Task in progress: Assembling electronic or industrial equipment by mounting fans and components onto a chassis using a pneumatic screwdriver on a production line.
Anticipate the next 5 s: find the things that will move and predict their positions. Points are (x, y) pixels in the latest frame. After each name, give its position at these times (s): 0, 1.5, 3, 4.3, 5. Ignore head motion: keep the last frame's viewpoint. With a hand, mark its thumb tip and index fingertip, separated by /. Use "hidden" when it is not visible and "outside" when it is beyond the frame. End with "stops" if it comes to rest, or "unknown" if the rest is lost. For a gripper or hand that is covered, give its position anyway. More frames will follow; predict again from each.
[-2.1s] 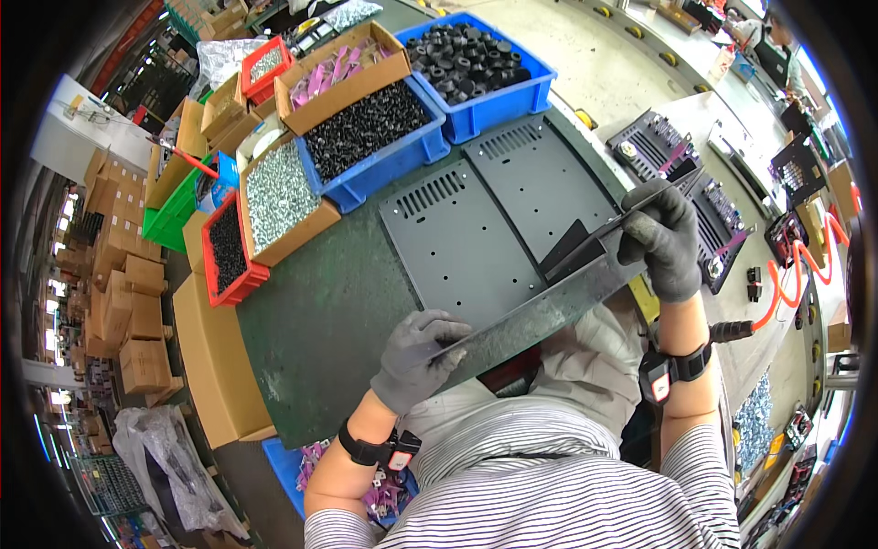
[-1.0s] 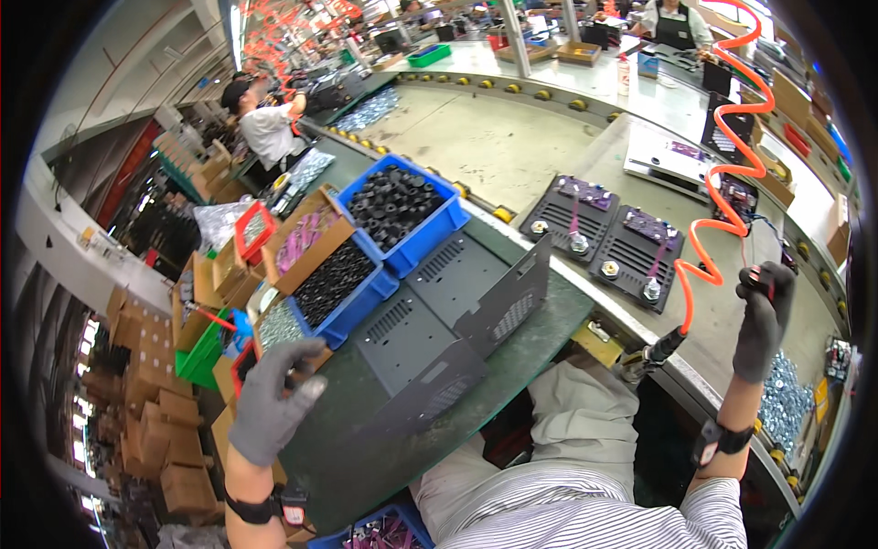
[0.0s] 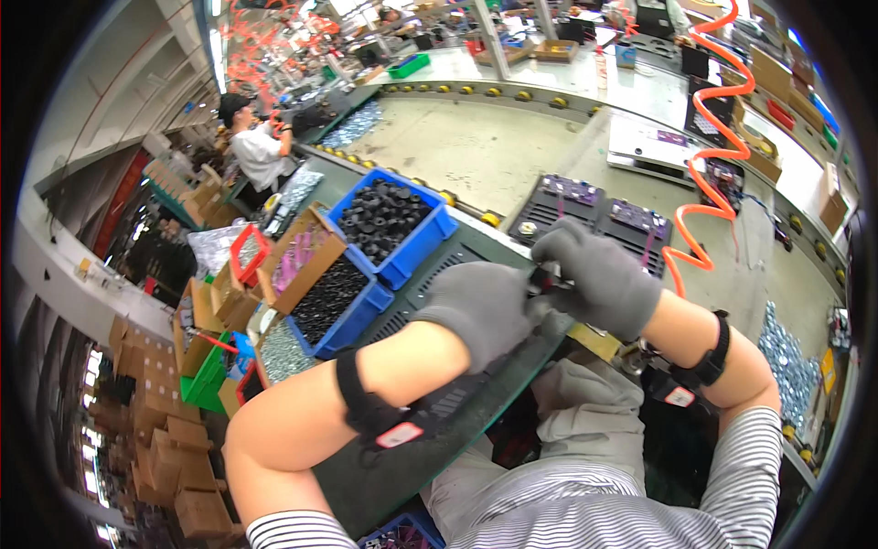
black L-shaped metal chassis: (473, 268) (479, 305) (479, 305) (501, 323) (541, 283)
black L-shaped metal chassis: (432, 391) (432, 391) (377, 372) (412, 411) (412, 412)
red rocker switch: (545, 280) (532, 284) (532, 284) (583, 286) hidden
red rocker switch: hidden (676, 345) (422, 397) (477, 410) hidden
left hand: (540, 304)/(505, 306) (389, 402)/(385, 386) (441, 399)/(414, 388) (443, 467)/(437, 459) (291, 466)/(293, 454)
right hand: (554, 293)/(541, 256) (719, 318)/(667, 296) (459, 405)/(420, 374) (577, 271)/(566, 283) (571, 238)/(566, 260)

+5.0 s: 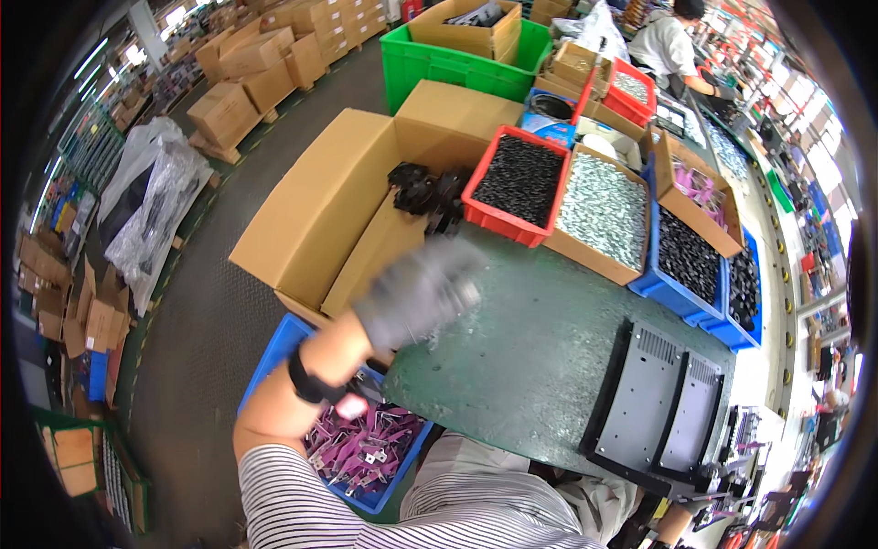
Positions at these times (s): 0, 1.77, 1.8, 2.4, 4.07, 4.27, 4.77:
black L-shaped metal chassis: (690, 428) (679, 432) (675, 434) (694, 451) stops
black square cooling fan: hidden (512, 276) (544, 299) (685, 388) (711, 418) stops
pneumatic screwdriver with orange hose: (687, 545) (687, 545) (687, 545) (687, 545) outside outside (634, 545)
left hand: (485, 290)/(480, 267) (458, 259)/(465, 252) (490, 273)/(492, 267) (689, 366)/(658, 364) (666, 211)/(675, 216) (626, 241)/(641, 244) (595, 501)/(568, 501)
right hand: (728, 447)/(713, 448) (716, 444)/(705, 434) (715, 459)/(705, 449) (672, 522)/(659, 514) outside outside outside/(611, 528)

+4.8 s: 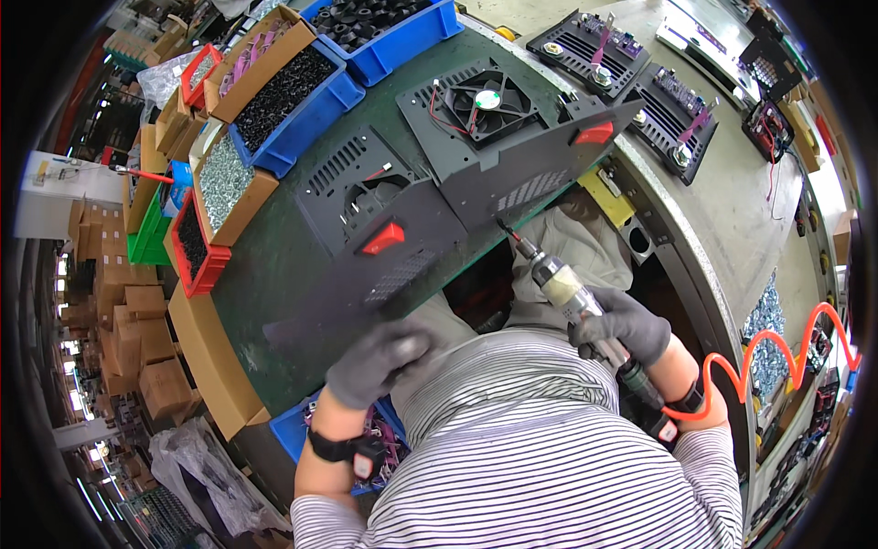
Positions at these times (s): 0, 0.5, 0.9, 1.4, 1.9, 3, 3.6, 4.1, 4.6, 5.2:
black square cooling fan: (486, 104) (486, 104) (486, 104) (486, 104) (486, 104) (454, 96) (532, 145) (526, 139) (511, 150) (511, 150)
pneumatic screwdriver with orange hose: (583, 309) (612, 334) (623, 334) (659, 286) (656, 279) (652, 221) (663, 231) (669, 228) (664, 219) (642, 275)
left hand: (419, 336)/(432, 349) (482, 236)/(510, 236) (510, 226)/(529, 230) (558, 297)/(540, 293) (540, 178)/(478, 128) (439, 149)/(427, 120) (525, 155)/(520, 169) (537, 127)/(535, 154) (496, 106)/(477, 110) (268, 251)/(284, 238)
right hand: (584, 340)/(564, 302) (612, 402)/(588, 336) (615, 398)/(592, 334) (645, 361)/(631, 302) (647, 362)/(632, 298) (665, 308)/(646, 254) (692, 313)/(660, 258) (694, 301)/(669, 251) (677, 298)/(666, 237) (643, 323)/(631, 287)

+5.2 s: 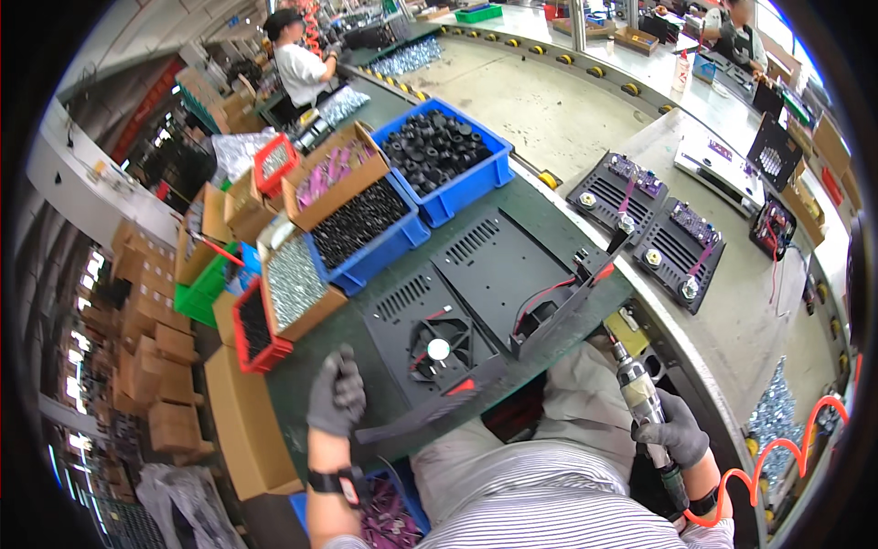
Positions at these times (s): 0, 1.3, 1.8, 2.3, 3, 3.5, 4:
pneumatic screwdriver with orange hose: (642, 402) (609, 447) (613, 427) (604, 418) (593, 412) (605, 437) (613, 440)
left hand: (332, 357)/(347, 348) (536, 367)/(545, 372) (543, 341)/(528, 261) (511, 342)/(490, 325) (522, 315)/(501, 283) (497, 404)/(522, 402) (507, 392)/(525, 378)
right hand: (642, 438)/(637, 409) (615, 496)/(596, 446) (618, 475)/(607, 435) (610, 468)/(601, 431) (597, 464)/(590, 423) (609, 488)/(595, 431) (616, 490)/(602, 438)

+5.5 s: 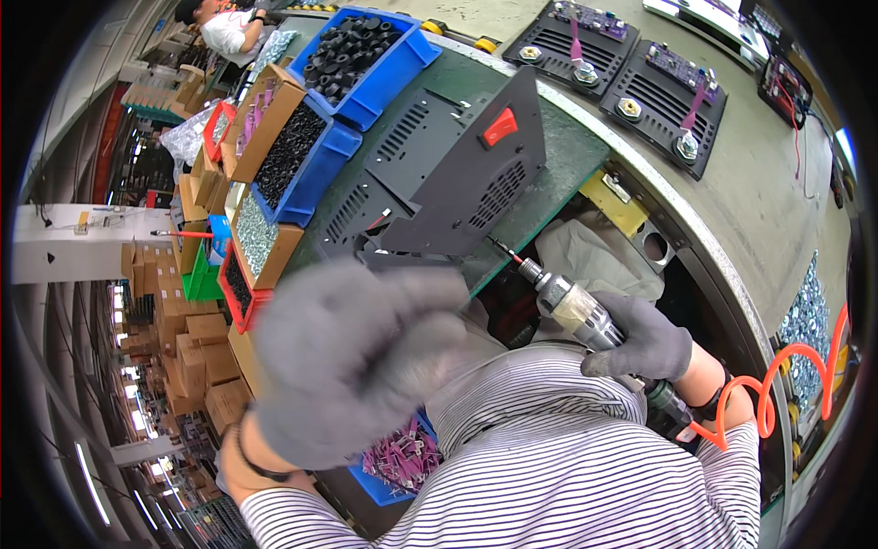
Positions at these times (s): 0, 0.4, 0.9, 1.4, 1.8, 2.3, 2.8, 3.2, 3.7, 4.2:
black L-shaped metal chassis: (460, 176) (469, 165) (458, 172) (458, 172) (458, 172) (458, 172) (458, 172) (458, 172) (476, 156) (478, 150)
pneumatic screwdriver with orange hose: (583, 318) (566, 314) (569, 317) (568, 309) (591, 353) (592, 349) (592, 342) (622, 290) (615, 264) (630, 269)
left hand: (486, 331)/(458, 295) (446, 214)/(384, 228) (459, 394)/(475, 374) (485, 299)/(500, 282) (473, 263)/(502, 267) (484, 250)/(512, 259) (486, 246)/(511, 253) (503, 336)/(497, 312) (474, 197)/(436, 191) (460, 209)/(426, 192)
right hand: (587, 370)/(581, 317) (565, 357)/(565, 322) (567, 365)/(562, 318) (568, 365)/(563, 306) (596, 415)/(578, 347) (601, 415)/(581, 345) (602, 408)/(581, 341) (625, 352)/(610, 294) (621, 310)/(603, 269) (634, 318)/(616, 271)

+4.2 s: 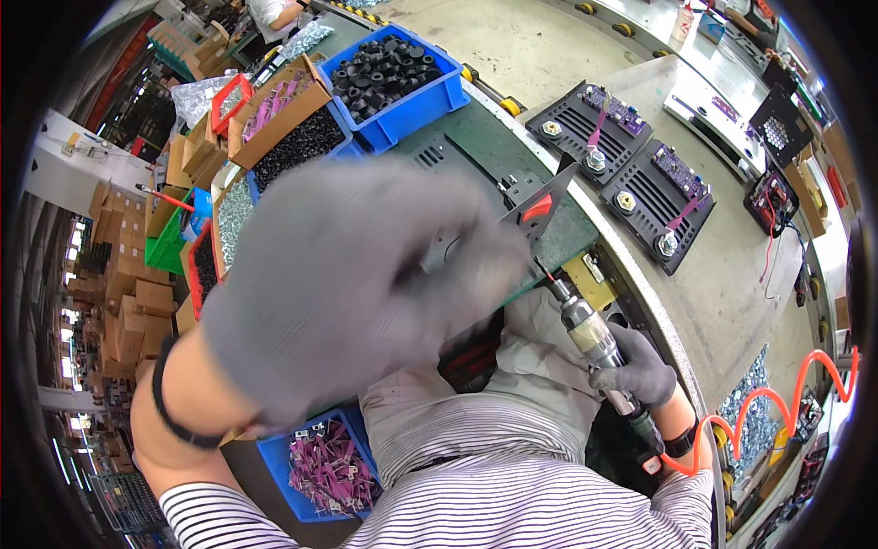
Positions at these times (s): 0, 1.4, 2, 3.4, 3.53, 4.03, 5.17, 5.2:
black square cooling fan: (363, 280) (363, 280) (363, 280) (391, 268) (385, 272) (441, 306) (411, 311) (411, 311)
pneumatic screwdriver with orange hose: (595, 343) (542, 421) (528, 424) (562, 369) (566, 375) (589, 393) (554, 392) (545, 399)
left hand: (499, 282)/(457, 252) (445, 319)/(481, 325) (424, 336)/(466, 335) (366, 299)/(363, 288) (371, 296)/(367, 288) (414, 283)/(427, 296) (315, 310)/(330, 290) (314, 319)/(333, 301)
right hand: (592, 386)/(581, 343) (543, 474)/(528, 397) (533, 484)/(513, 411) (571, 438)/(555, 376) (570, 443)/(560, 379) (587, 451)/(580, 386) (559, 453)/(549, 385) (553, 461)/(539, 391)

